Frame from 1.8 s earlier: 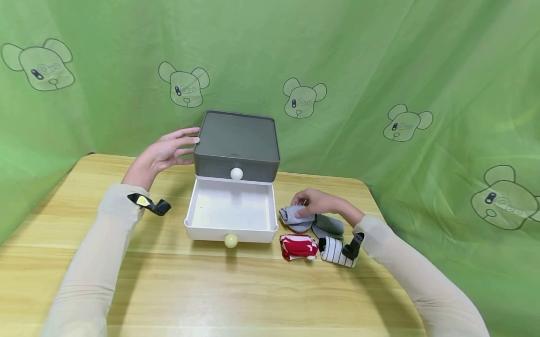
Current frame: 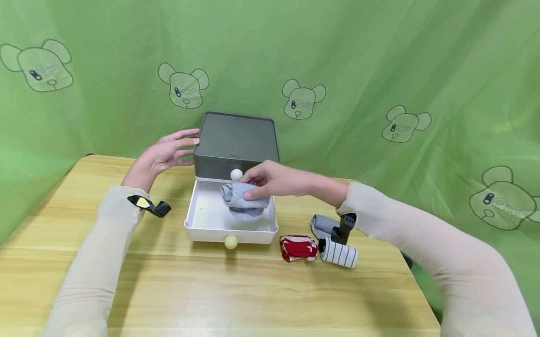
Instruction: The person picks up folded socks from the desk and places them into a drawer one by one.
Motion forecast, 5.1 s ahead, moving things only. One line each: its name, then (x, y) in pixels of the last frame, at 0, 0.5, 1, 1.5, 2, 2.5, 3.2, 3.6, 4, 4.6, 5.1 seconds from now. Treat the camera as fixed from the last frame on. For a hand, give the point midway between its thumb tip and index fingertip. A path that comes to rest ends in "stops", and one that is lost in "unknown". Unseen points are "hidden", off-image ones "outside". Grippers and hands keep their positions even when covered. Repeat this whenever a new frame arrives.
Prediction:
folded gray sock: (244, 200) (222, 207) (216, 209) (214, 212) stops
right hand: (256, 195) (236, 200) (229, 201) (227, 206) (226, 209) (224, 205) (258, 185) (312, 184) (335, 199) (339, 217) (336, 223)

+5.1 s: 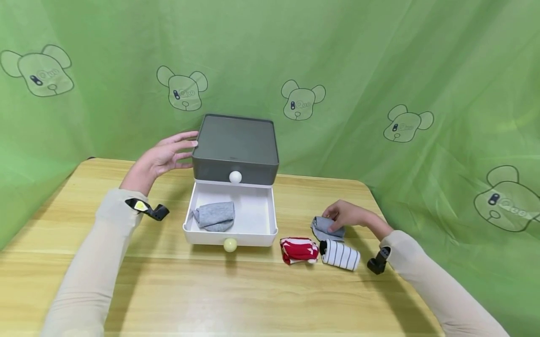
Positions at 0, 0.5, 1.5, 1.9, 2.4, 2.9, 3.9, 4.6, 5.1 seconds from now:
folded gray sock: (327, 228) (328, 224) (297, 180) (272, 183) (257, 193) (250, 203) (250, 215) (251, 214) (249, 209)
right hand: (338, 225) (340, 221) (312, 180) (290, 182) (275, 192) (266, 202) (262, 211) (261, 208) (256, 213)

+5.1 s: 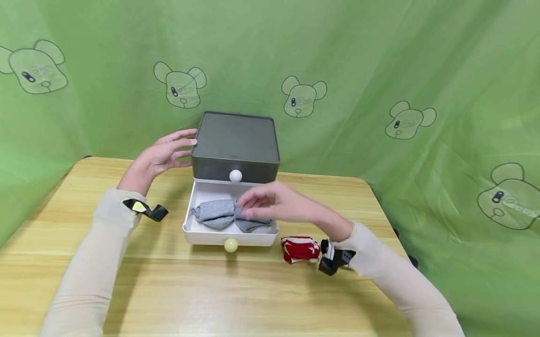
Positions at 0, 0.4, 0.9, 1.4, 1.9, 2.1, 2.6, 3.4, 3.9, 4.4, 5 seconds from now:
white drawer with yellow knob: (231, 215) (231, 215) (231, 215) (231, 206) (233, 197) (233, 193) (233, 189) stops
right hand: (257, 213) (250, 265) (244, 255) (244, 231) (248, 211) (247, 206) (247, 200) (245, 212) (243, 212) (243, 213) (241, 229)

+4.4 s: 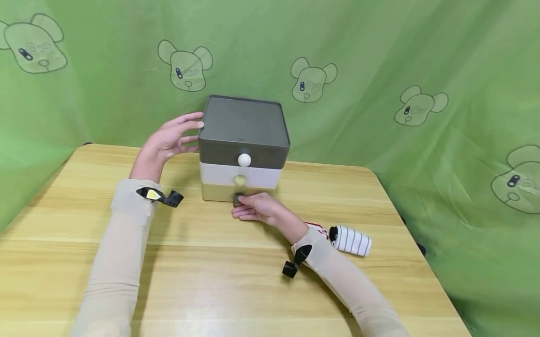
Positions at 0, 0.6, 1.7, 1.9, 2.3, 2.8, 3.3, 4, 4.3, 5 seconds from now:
red and white striped sock: (317, 231) (317, 231) (317, 231) (317, 231) (317, 231) (317, 231) (308, 239) (307, 238) (303, 228) (265, 210)
yellow drawer with gray knob: (237, 194) (237, 203) (236, 218) stops
right hand: (250, 202) (248, 218) (248, 255) (250, 259) (270, 228) (311, 216) (316, 233) (317, 231) (312, 219) (275, 198)

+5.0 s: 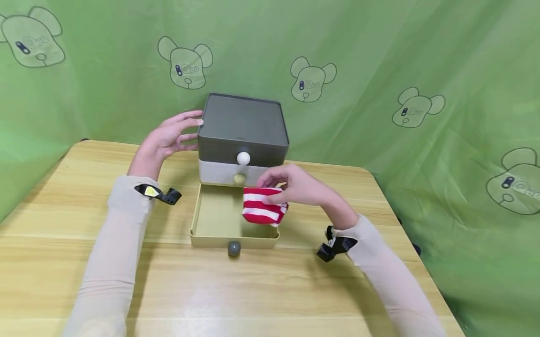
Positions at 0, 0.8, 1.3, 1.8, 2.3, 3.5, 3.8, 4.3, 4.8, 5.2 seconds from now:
red and white striped sock: (264, 207) (215, 220) stops
white sock with thin black stripes: (332, 233) (332, 233) (332, 233) (332, 233) (332, 233) (332, 233) (332, 233) (353, 237) (353, 237) (343, 224)
right hand: (274, 196) (225, 210) (226, 212) (224, 210) (232, 206) (346, 216) (351, 225) (350, 232) (353, 235) (343, 222)

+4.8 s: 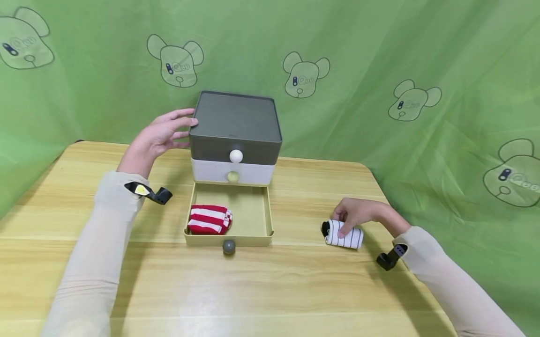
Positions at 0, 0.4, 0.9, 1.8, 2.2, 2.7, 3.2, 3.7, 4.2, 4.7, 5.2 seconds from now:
white sock with thin black stripes: (343, 234) (332, 220) (317, 208) (276, 191) (263, 204) (253, 212) (249, 216) stops
right hand: (350, 231) (339, 218) (326, 205) (288, 188) (274, 200) (267, 209) (263, 210) (261, 213) (260, 213) (259, 211) (258, 208)

